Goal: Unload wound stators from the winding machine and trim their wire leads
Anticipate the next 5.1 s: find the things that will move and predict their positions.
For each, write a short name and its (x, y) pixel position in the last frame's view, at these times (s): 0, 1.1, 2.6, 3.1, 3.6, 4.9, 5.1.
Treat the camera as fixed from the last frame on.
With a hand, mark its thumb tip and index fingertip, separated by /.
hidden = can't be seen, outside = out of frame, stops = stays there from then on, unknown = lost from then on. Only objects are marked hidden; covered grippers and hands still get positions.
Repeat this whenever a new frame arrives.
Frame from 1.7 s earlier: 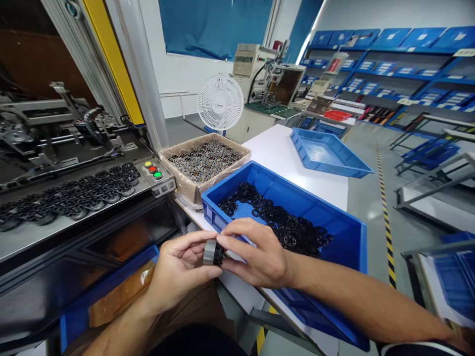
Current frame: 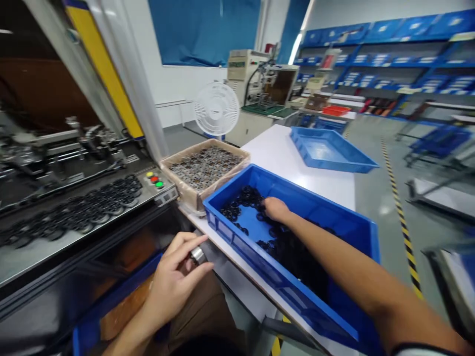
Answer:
silver metal stator core: (197, 256) (204, 258) outside outside hidden outside outside
black plastic insulator cap: hidden (213, 258) (6, 257) hidden hidden hidden hidden
left hand: (209, 262)/(207, 237) (222, 274)/(217, 239) (24, 261)/(21, 253) outside (63, 206)/(62, 189) (202, 172)/(201, 168) (200, 187)/(200, 193)
right hand: (258, 212)/(259, 206) (225, 267)/(211, 251) unknown

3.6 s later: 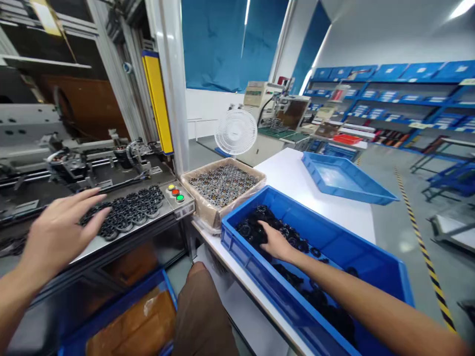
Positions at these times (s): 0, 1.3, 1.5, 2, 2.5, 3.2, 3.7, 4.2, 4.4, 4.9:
silver metal stator core: hidden hidden (223, 204) (224, 283) (241, 289) (241, 292) (244, 296) (221, 261) (223, 283) (228, 277)
black plastic insulator cap: hidden hidden hidden (246, 283) (250, 290) (250, 293) (251, 298) (221, 268) (220, 288) (223, 278)
left hand: (104, 212)/(105, 196) (223, 191)/(222, 186) (226, 207)/(223, 213) (234, 302)/(229, 262) (253, 313)/(246, 273) (252, 315)/(247, 274) (256, 321)/(251, 277) (217, 266)/(221, 249) (233, 292)/(235, 266) (233, 292)/(235, 261)
right hand: (265, 245)/(258, 226) (258, 241)/(261, 239) (255, 237)/(262, 238) (255, 292)/(248, 290) (253, 298)/(251, 283) (251, 315)/(249, 281) (254, 318)/(248, 289) (264, 230)/(264, 227) (255, 238)/(248, 230) (250, 246)/(251, 245)

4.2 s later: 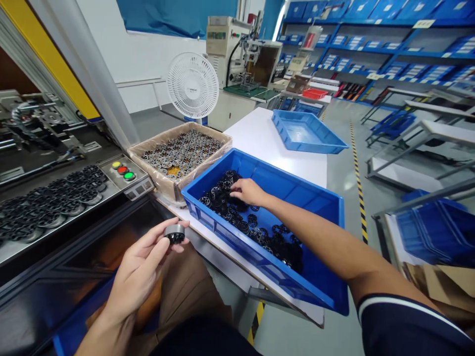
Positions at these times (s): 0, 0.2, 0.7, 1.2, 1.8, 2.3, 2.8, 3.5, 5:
silver metal stator core: (174, 231) (177, 252) (176, 246) (183, 259) (186, 262) (186, 261) (188, 266) (159, 256) hidden
black plastic insulator cap: (175, 238) (173, 258) (169, 249) hidden hidden hidden hidden hidden hidden
left hand: (168, 238)/(175, 220) (189, 257)/(189, 233) (180, 260)/(184, 229) (198, 280)/(190, 237) (204, 280)/(193, 240) (203, 280)/(192, 241) (206, 288)/(200, 242) (157, 268)/(164, 231) (178, 159)/(172, 155)
right hand: (231, 192)/(231, 190) (224, 201)/(217, 195) (218, 210)/(219, 208) (205, 255)/(190, 251) (204, 270)/(194, 249) (203, 267)/(193, 250) (203, 280)/(194, 258) (205, 248)/(196, 218) (234, 211)/(224, 213)

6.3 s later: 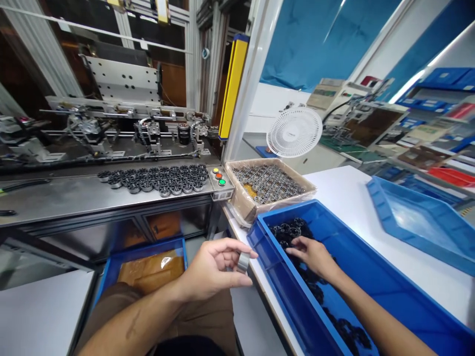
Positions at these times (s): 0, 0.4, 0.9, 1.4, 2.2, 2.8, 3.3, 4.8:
silver metal stator core: (243, 262) (271, 275) (277, 285) (278, 287) (281, 295) (251, 258) (252, 266) (272, 293)
black plastic insulator cap: hidden (292, 292) (289, 292) (289, 293) (290, 302) (249, 263) (247, 266) hidden
left hand: (253, 288)/(253, 253) (278, 307)/(281, 267) (287, 315)/(290, 273) (289, 318)/(290, 275) (290, 329)/(293, 281) (262, 272)/(260, 255) (256, 277)/(259, 257) (283, 327)/(291, 281)
right hand: (288, 247)/(291, 247) (299, 291)/(294, 276) (294, 303)/(294, 281) (291, 305)/(294, 284) (290, 320)/(292, 292) (294, 242)/(294, 236) (295, 238)/(294, 236) (283, 309)/(280, 290)

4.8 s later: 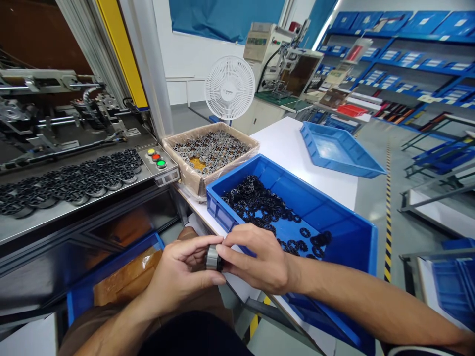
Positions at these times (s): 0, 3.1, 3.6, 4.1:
left hand: (226, 282)/(227, 239) (136, 232)/(132, 214) (128, 313)/(120, 301) (96, 306)/(99, 297)

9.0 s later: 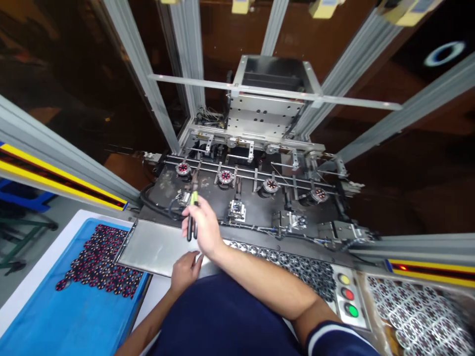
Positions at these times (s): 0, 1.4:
black and green wire cutters: (193, 206) (227, 239)
right hand: (187, 207)/(186, 203) (229, 250)/(219, 242)

